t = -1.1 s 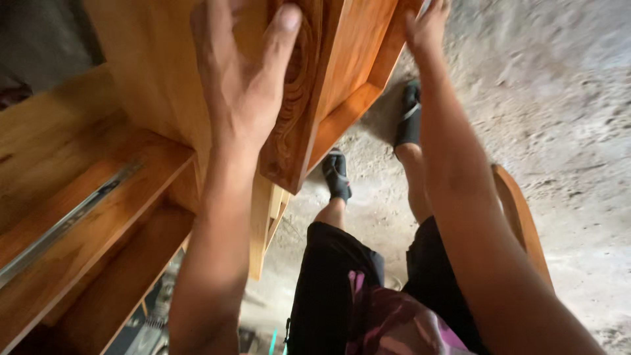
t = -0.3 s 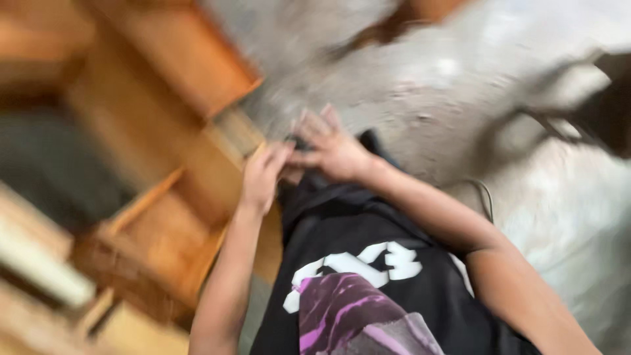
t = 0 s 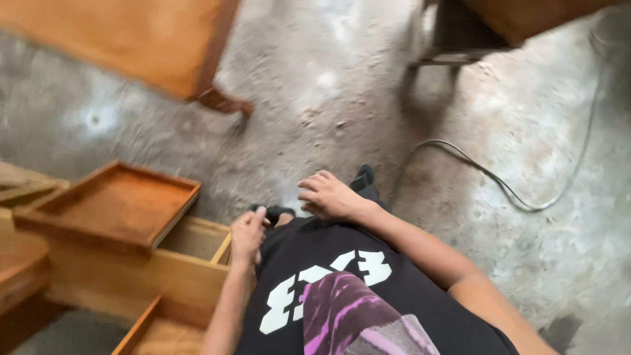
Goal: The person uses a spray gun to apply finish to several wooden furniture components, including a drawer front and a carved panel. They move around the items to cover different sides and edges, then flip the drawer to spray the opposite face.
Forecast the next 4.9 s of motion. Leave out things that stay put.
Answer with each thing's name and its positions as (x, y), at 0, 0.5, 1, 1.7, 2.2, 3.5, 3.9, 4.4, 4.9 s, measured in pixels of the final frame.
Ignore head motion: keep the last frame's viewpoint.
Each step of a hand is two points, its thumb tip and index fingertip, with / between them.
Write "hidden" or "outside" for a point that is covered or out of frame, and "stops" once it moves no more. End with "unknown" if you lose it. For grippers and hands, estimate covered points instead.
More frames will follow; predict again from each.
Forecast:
wooden drawer with carved front: (537, 15) (537, 15) (537, 15) outside (487, 59) (359, 196) (299, 237) (311, 242) (273, 227)
left hand: (261, 207)/(264, 219) (484, 62)/(489, 58) outside outside outside (374, 251)/(364, 226) (280, 315)/(274, 306) (277, 304)/(279, 289) (232, 277)/(241, 264)
right hand: (307, 209)/(301, 199) (543, 120)/(553, 114) outside outside outside (358, 146)/(357, 151) (296, 192)/(295, 195) (288, 194)/(285, 197) (262, 183)/(261, 187)

